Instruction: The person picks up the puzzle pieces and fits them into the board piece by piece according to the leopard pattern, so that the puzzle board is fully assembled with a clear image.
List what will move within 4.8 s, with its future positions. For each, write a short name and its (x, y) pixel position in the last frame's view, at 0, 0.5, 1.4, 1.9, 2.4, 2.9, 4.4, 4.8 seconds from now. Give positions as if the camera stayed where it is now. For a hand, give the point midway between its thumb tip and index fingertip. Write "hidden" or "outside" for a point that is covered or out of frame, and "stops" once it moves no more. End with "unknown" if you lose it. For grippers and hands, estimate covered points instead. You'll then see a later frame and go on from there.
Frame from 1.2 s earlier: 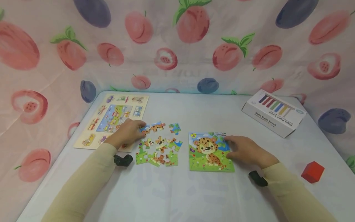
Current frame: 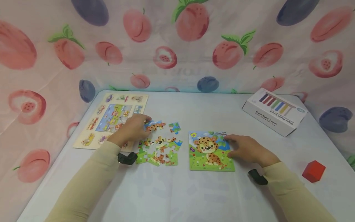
sky and leopard ear corner puzzle piece: (150, 127) (165, 131) (188, 138) (194, 140) stops
left hand: (153, 126) (167, 130) (190, 138) (196, 141) stops

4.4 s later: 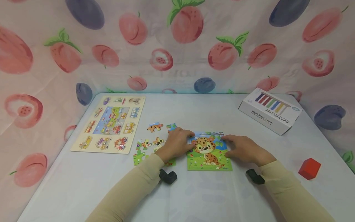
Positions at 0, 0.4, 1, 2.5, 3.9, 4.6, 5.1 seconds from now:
leopard forehead puzzle piece: (155, 128) (155, 128) (155, 128) (156, 127) (156, 127) (163, 127) (172, 133)
left hand: (196, 141) (194, 140) (182, 137) (156, 127) (155, 127) (161, 127) (171, 132)

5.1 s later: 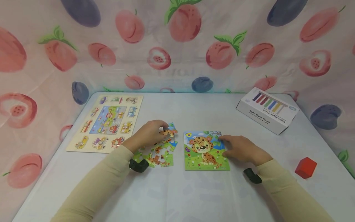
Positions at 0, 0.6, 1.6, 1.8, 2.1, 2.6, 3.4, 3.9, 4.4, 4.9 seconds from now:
leopard forehead puzzle piece: (169, 133) (180, 136) (197, 138) (199, 139) (201, 139) (202, 139) stops
left hand: (169, 132) (180, 136) (197, 137) (200, 138) stops

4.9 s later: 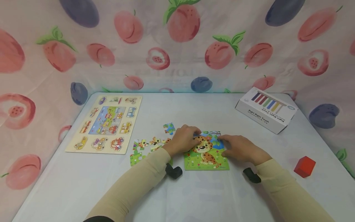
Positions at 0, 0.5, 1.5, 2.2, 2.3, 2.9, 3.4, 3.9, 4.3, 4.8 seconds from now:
blue-green foliage corner puzzle piece: (169, 128) (169, 128) (169, 128) (169, 128) (169, 128) (170, 127) (170, 126) (175, 126) (186, 128) (199, 132)
left hand: (202, 137) (202, 137) (193, 134) (175, 128) (173, 128) (169, 126) (168, 126) (173, 125) (184, 127) (198, 131)

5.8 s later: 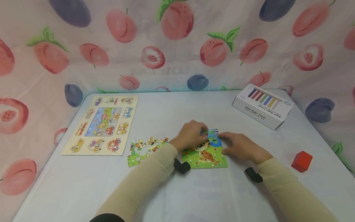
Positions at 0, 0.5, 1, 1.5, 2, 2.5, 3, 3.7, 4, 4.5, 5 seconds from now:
left hand: (208, 134) (210, 135) (211, 135) (210, 135) (200, 134) (180, 133) (169, 135) (167, 142) stops

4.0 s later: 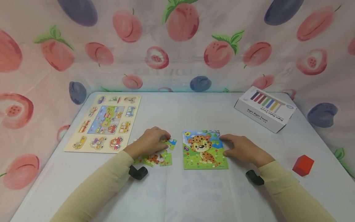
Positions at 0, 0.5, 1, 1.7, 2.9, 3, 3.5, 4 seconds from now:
blue and grass edge puzzle piece: (171, 144) (171, 143) (171, 142) (173, 139) (206, 142) (207, 143) (214, 146) (216, 145)
left hand: (170, 142) (169, 142) (171, 142) (171, 139) (200, 148) (201, 148) (209, 149) (211, 149)

